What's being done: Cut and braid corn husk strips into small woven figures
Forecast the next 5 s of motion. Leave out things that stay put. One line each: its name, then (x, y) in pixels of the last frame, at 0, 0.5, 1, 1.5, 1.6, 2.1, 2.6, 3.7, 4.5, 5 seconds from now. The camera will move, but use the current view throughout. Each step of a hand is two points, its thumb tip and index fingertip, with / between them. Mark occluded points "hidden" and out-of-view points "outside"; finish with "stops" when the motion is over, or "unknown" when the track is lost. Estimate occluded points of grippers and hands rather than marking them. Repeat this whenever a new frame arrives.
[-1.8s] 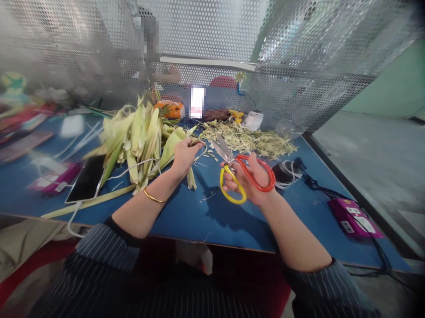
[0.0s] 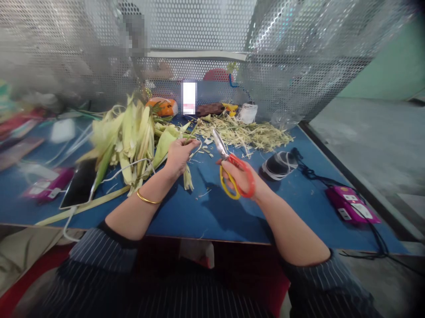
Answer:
scissors with red and yellow handles: (230, 165) (222, 173) (222, 178) stops
bunch of pale green corn husk strips: (186, 167) (193, 178) (194, 176) (199, 170) (199, 169) (202, 174) (204, 176) (213, 170) (217, 153) (209, 150)
left hand: (200, 141)/(196, 144) (208, 147)/(197, 151) (204, 141)/(199, 148) (197, 140)/(199, 143) (198, 141)/(199, 143) (201, 142)/(205, 145) (204, 144)/(204, 145) (202, 143)/(202, 147) (216, 163)/(219, 167) (210, 156)/(215, 158)
right hand: (222, 159)/(219, 165) (221, 169)/(227, 168) (212, 141)/(212, 147) (207, 155)/(210, 161) (201, 158)/(204, 165) (200, 163)/(206, 170) (198, 162)/(206, 169) (207, 159)/(209, 160) (216, 152)/(216, 151) (217, 148)/(217, 155)

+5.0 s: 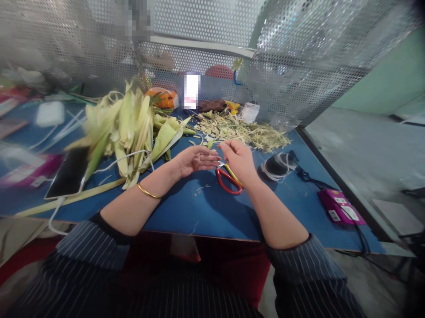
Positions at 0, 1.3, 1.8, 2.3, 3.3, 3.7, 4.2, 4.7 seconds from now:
bunch of pale green corn husk strips: (211, 146) (217, 145) (216, 148) (216, 152) (208, 149) (215, 150) (219, 155) (216, 154)
left hand: (212, 152)/(217, 155) (217, 150)/(219, 158) (214, 145)/(219, 159) (215, 146)/(219, 153) (208, 142)/(212, 145) (212, 146)/(213, 154) (219, 151)/(217, 160) (214, 147)/(212, 154)
right hand: (220, 144)/(220, 152) (232, 137)/(228, 138) (223, 149)/(218, 149) (218, 147)/(218, 155) (218, 151)/(219, 152) (227, 145)/(224, 149) (228, 142)/(224, 144) (222, 143)/(223, 154)

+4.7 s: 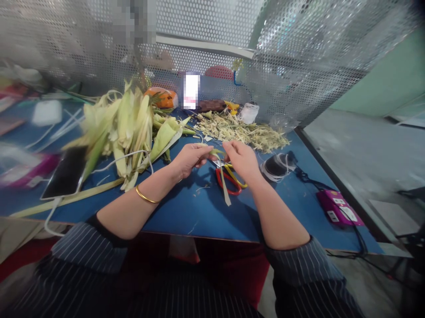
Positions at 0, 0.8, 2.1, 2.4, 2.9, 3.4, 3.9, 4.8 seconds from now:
bunch of pale green corn husk strips: (216, 155) (202, 162) (211, 166) (208, 160) (207, 157) (209, 158) (221, 171) (199, 152)
right hand: (221, 143)/(222, 154) (211, 163)/(201, 152) (219, 154)/(219, 157) (220, 147)/(222, 156) (210, 161)/(212, 169) (217, 163)/(216, 167) (212, 153)/(221, 173) (200, 173)/(196, 175)

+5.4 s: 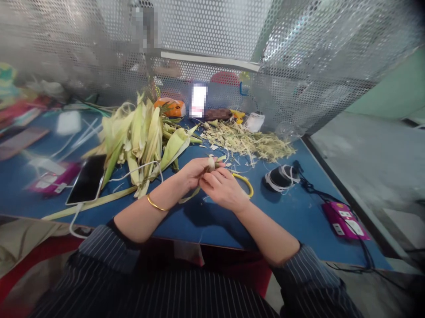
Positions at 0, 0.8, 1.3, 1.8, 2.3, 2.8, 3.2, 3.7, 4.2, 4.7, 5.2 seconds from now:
bunch of pale green corn husk strips: (211, 164) (218, 164) (216, 166) (216, 166) (217, 168) (219, 167) (221, 165) (214, 165) (209, 168) (216, 164) (224, 166)
left hand: (220, 165)/(221, 165) (221, 162)/(221, 163) (219, 162)/(219, 163) (220, 161)/(219, 165) (219, 168)/(221, 166) (226, 166)/(226, 166) (226, 165)/(226, 166) (216, 154)/(213, 158) unknown
right hand: (205, 182)/(201, 182) (225, 161)/(226, 163) (221, 166)/(221, 167) (218, 168)/(220, 169) (219, 165)/(221, 168) (224, 162)/(225, 167) (227, 159)/(228, 167) (218, 168)/(218, 165) (213, 176)/(208, 174) (217, 172)/(213, 174) (227, 161)/(231, 169)

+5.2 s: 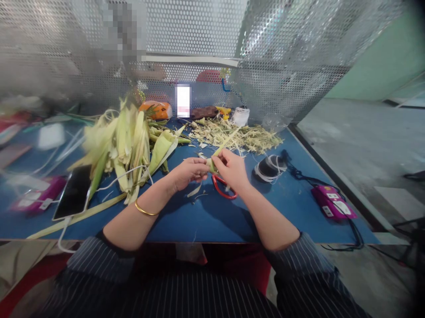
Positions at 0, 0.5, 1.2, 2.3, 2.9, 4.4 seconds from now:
bunch of pale green corn husk strips: (211, 163) (211, 162) (208, 162) (208, 161) (209, 161) (221, 181)
left hand: (212, 171)/(212, 172) (215, 164)/(210, 163) (207, 159)/(200, 158) (202, 157)/(203, 158) (205, 157)/(206, 159) (221, 189)/(227, 187)
right hand: (213, 158)/(218, 165) (214, 156)/(220, 164) (220, 160)/(217, 159) (219, 154)/(221, 160) (219, 156)/(221, 160) (237, 141)/(237, 148)

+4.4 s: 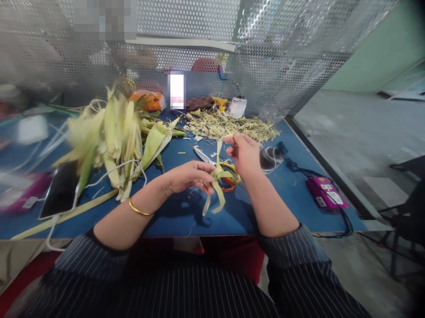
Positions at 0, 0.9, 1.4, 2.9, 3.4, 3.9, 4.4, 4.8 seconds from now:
bunch of pale green corn husk strips: (216, 174) (207, 161) (208, 159) (197, 148) (199, 152) (198, 154) (197, 152) (206, 153)
left hand: (217, 182)/(222, 180) (212, 165)/(212, 164) (211, 164)/(212, 163) (203, 152)/(204, 154) (208, 158)/(205, 157) (207, 154)/(201, 159) (206, 154)/(196, 160) (213, 158)/(211, 169)
right hand: (233, 133)/(234, 140) (212, 154)/(210, 156) (216, 144)/(214, 148) (211, 148)/(213, 148) (205, 154)/(205, 154) (211, 153)/(212, 157) (213, 152)/(215, 157) (205, 151)/(208, 158)

